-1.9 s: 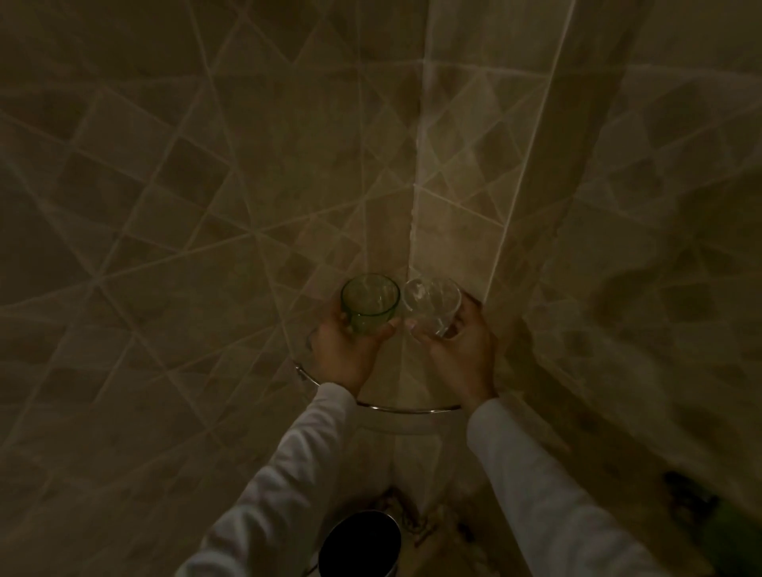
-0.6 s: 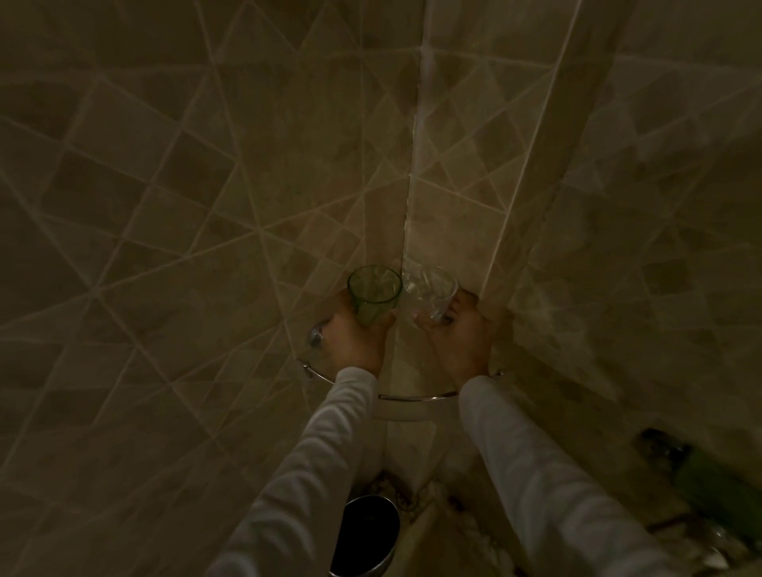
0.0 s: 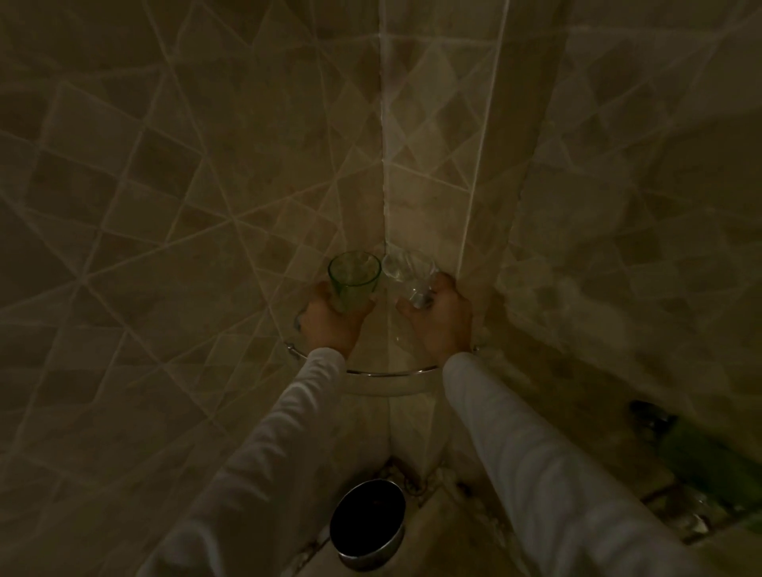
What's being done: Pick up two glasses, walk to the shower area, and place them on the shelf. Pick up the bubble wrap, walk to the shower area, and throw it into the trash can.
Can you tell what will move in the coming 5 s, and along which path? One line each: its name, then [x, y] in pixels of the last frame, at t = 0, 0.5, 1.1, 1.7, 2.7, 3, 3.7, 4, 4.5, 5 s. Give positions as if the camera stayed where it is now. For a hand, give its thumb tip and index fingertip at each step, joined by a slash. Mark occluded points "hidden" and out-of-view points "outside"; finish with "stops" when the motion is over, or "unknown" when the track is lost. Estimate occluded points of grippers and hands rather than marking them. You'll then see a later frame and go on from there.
green drinking glass: [354, 280] [377, 292] hidden hidden hidden hidden hidden hidden hidden hidden
left hand: [379, 297]/[336, 289] [363, 360]/[308, 339] unknown
right hand: [392, 299]/[424, 285] [379, 356]/[394, 295] outside unknown

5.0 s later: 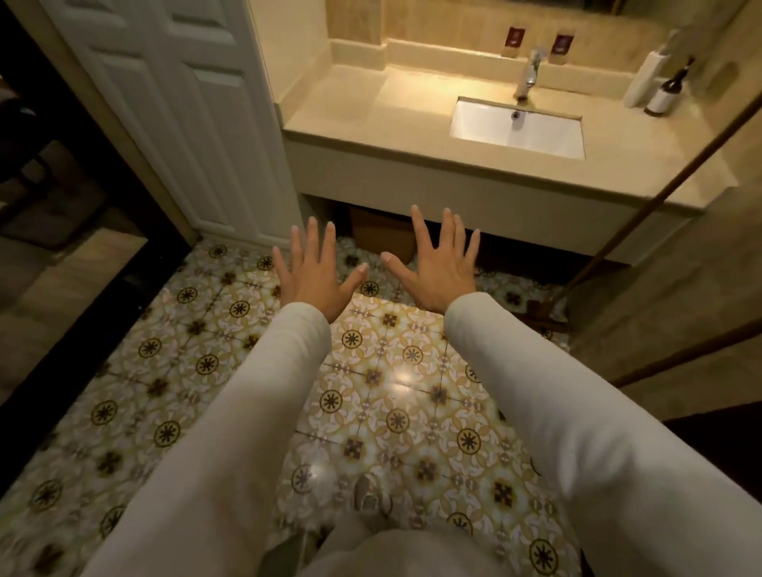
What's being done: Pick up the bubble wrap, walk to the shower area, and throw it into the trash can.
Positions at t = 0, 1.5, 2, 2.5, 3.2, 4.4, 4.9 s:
clear bubble wrap sheet: hidden [350, 127] [350, 127] [350, 127] [346, 123] [404, 99] [431, 140]
left hand: [363, 263]/[327, 224] [333, 54]/[316, 36] [334, 36]/[321, 21] [338, 35]/[330, 41] [329, 70]/[319, 78] [383, 43]/[383, 46] [431, 57]/[426, 73]
right hand: [387, 252]/[418, 210] [351, 48]/[369, 34] [358, 30]/[380, 26] [376, 71]/[394, 77] [367, 73]/[362, 73] [394, 65]/[389, 73] [470, 92]/[470, 88]

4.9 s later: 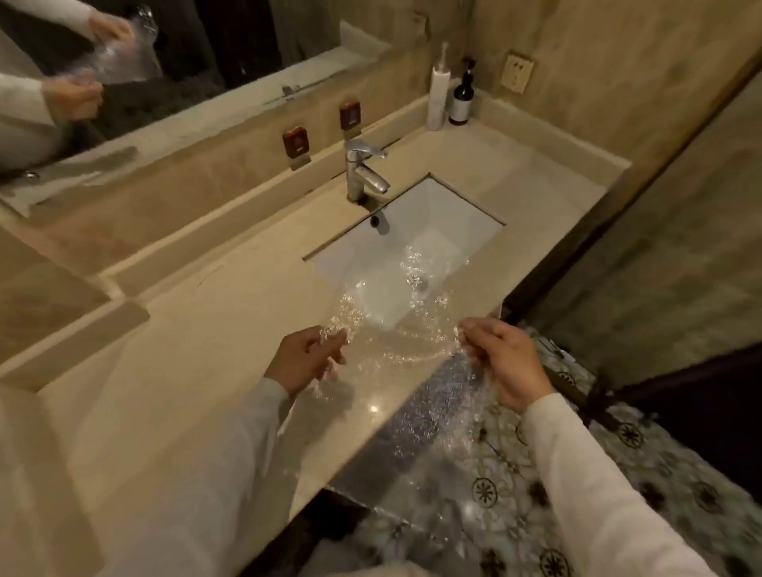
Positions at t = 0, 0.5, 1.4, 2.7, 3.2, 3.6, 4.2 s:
clear bubble wrap sheet: [393, 378] [621, 367] outside outside outside hidden hidden
left hand: [347, 330]/[342, 344] [624, 343]/[603, 345] outside outside unknown
right hand: [464, 330]/[458, 324] outside outside unknown

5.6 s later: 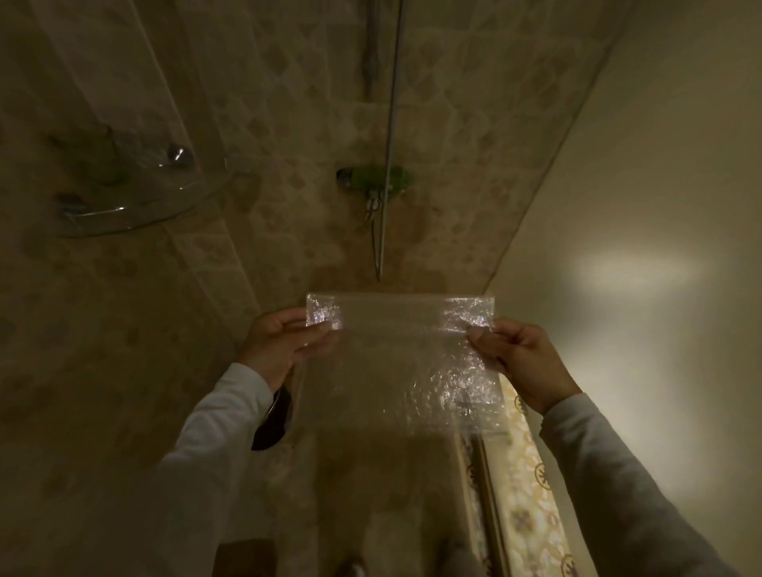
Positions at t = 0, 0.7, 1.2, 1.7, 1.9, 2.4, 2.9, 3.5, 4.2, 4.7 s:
clear bubble wrap sheet: [400, 360] [379, 248] [260, 255] [197, 261] [192, 265] [223, 247] [219, 263] [200, 254] [183, 344] [211, 414]
left hand: [326, 328]/[326, 316] [327, 262]/[324, 267] [208, 301]/[203, 288] [122, 313]/[123, 303] [86, 320]/[100, 304] [178, 268]/[168, 248] [154, 289]/[134, 282] [201, 265]/[185, 272] [132, 346]/[150, 342] [195, 416]/[191, 430]
right hand: [474, 335]/[472, 342] [422, 226]/[416, 226] [298, 223]/[289, 222] [237, 220]/[228, 207] [228, 217]/[217, 210] [202, 249]/[187, 251] [277, 242]/[278, 253] [208, 246]/[191, 250] [164, 329]/[153, 325] [216, 408]/[211, 409]

